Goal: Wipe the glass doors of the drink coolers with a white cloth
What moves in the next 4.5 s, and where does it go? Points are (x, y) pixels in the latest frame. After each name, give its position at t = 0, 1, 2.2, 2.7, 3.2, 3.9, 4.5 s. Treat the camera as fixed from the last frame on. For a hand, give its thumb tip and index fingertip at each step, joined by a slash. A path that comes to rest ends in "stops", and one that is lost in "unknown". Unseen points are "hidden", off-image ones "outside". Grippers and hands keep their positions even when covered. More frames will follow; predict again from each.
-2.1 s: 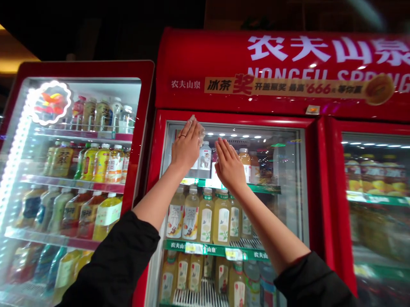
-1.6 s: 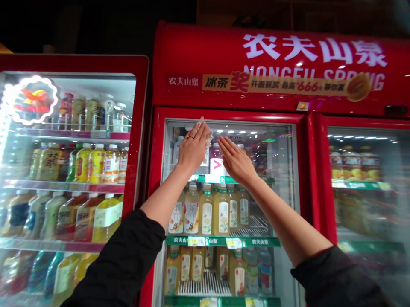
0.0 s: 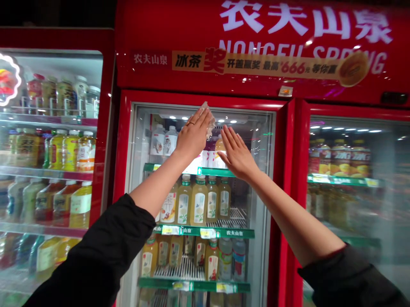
white cloth: (206, 119) (216, 125) (224, 120) (233, 125) (245, 124) (266, 121) (266, 135)
left hand: (203, 129)/(213, 110) (213, 134)/(222, 114) (221, 131)/(228, 113) (230, 134)/(241, 115) (242, 133)/(252, 115) (264, 132)/(272, 116) (267, 148)/(270, 130)
right hand: (216, 151)/(219, 127) (238, 149)/(241, 127) (247, 149)/(250, 125) (247, 151)/(248, 129) (263, 151)/(253, 130) (280, 148)/(293, 123) (281, 151)/(280, 130)

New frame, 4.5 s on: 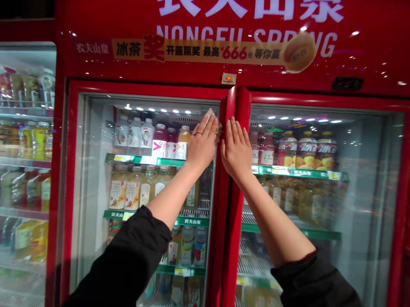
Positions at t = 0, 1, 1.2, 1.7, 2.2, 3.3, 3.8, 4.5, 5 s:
white cloth: (211, 125) (190, 139) (204, 141) (194, 136) (184, 139) (162, 138) (145, 144) (132, 147) (116, 151)
left hand: (212, 138)/(217, 120) (191, 148)/(195, 127) (205, 155)/(212, 136) (197, 147)/(200, 127) (183, 148)/(187, 125) (162, 150)/(169, 132) (144, 155)/(148, 136) (133, 159)/(136, 138) (120, 161)/(116, 140)
right hand: (223, 141)/(224, 120) (225, 147)/(223, 124) (225, 146)/(223, 124) (219, 149)/(213, 127) (219, 151)/(212, 129) (176, 156)/(170, 132) (174, 158)/(172, 134) (154, 154)/(148, 131) (148, 155)/(134, 133)

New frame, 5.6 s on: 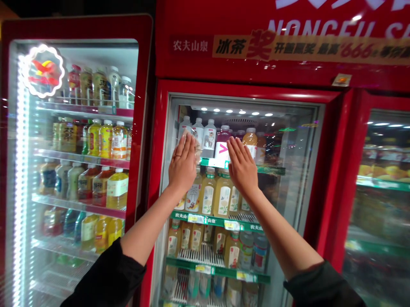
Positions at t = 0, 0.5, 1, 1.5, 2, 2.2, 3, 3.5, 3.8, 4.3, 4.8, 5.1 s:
white cloth: (192, 147) (188, 133) (184, 143) (175, 149) (182, 129) (173, 128) (181, 127) (175, 139) (168, 152) (167, 152) (165, 152) (174, 151)
left hand: (194, 156)/(195, 134) (189, 144)/(194, 123) (187, 150)/(180, 125) (166, 148)/(160, 128) (163, 149)/(152, 130) (158, 149)/(151, 130) (161, 150)/(152, 132) (160, 158)/(152, 141) (161, 158)/(153, 141) (161, 159)/(153, 141) (159, 158)/(152, 140) (158, 159)/(149, 141)
right hand: (232, 160)/(228, 140) (233, 158)/(228, 130) (190, 144)/(186, 119) (179, 149)/(170, 131) (188, 133)/(177, 118) (178, 131)/(162, 118) (187, 133)/(175, 116) (180, 145)/(169, 129) (176, 158)/(159, 142) (174, 159)/(157, 144) (171, 161)/(157, 145) (182, 157)/(169, 141)

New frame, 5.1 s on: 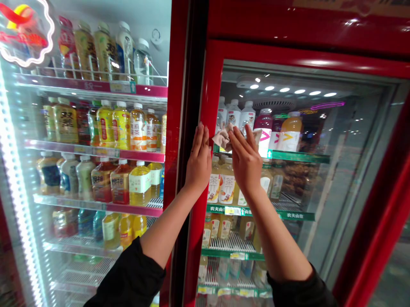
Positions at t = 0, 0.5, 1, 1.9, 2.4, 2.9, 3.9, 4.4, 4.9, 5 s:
white cloth: (231, 139) (224, 152) (231, 159) (218, 160) (219, 159) (224, 166) (224, 180) (231, 171) (233, 172) (240, 168)
left hand: (207, 150)/(208, 127) (208, 151)/(206, 128) (208, 152)/(206, 129) (208, 152)/(205, 129) (204, 164)/(206, 144) (201, 165)/(205, 145) (202, 189)/(204, 175) stops
right hand: (237, 146)/(227, 126) (227, 159)/(217, 142) (234, 166)/(226, 152) (220, 170)/(215, 154) (225, 166)/(217, 149) (230, 173)/(223, 155) (229, 186)/(221, 170) (235, 178)/(228, 162) (234, 180)/(226, 163) (243, 175)/(237, 157)

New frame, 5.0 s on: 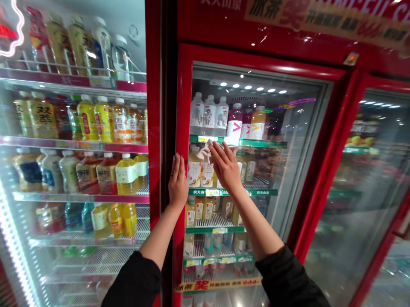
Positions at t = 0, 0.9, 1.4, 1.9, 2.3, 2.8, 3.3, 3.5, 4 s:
white cloth: (212, 153) (215, 142) (224, 132) (242, 135) (244, 149) (242, 147) (249, 134) (260, 146) (253, 145)
left hand: (182, 172)/(182, 158) (196, 153)/(204, 137) (204, 146)/(214, 130) (204, 148)/(216, 134) (207, 148)/(220, 133) (223, 148)/(237, 131) (222, 148)/(237, 131) (221, 148)/(235, 131) (237, 156)/(258, 140)
right hand: (215, 159)/(209, 143) (209, 151)/(202, 134) (226, 140)/(225, 120) (241, 144)/(242, 125) (247, 154)/(240, 139) (246, 151)/(238, 137) (249, 142)/(245, 124) (260, 151)/(256, 134) (261, 152)/(255, 136)

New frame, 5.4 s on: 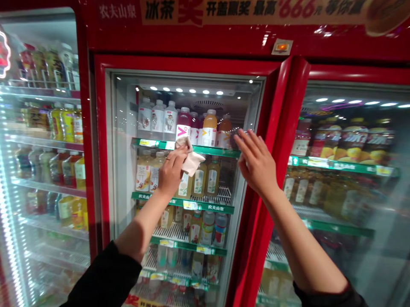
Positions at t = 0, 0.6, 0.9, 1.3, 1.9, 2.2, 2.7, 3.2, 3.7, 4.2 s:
white cloth: (188, 157) (187, 142) (210, 145) (209, 155) (233, 152) (230, 135) (239, 149) (239, 160) (237, 171) (230, 172)
left hand: (185, 158)/(193, 151) (186, 156)/(195, 134) (202, 160)/(219, 139) (201, 168)/(215, 146) (223, 165)/(245, 146) (221, 151)/(243, 126) (232, 162)/(252, 141) (233, 173)/(250, 154) (233, 182)/(248, 166) (226, 184)/(240, 167)
right hand: (242, 156)/(233, 132) (248, 156)/(258, 129) (250, 154)/(272, 126) (254, 155)/(274, 129) (257, 156)/(274, 128) (257, 156)/(271, 128) (258, 161)/(265, 137) (259, 168)/(264, 145) stops

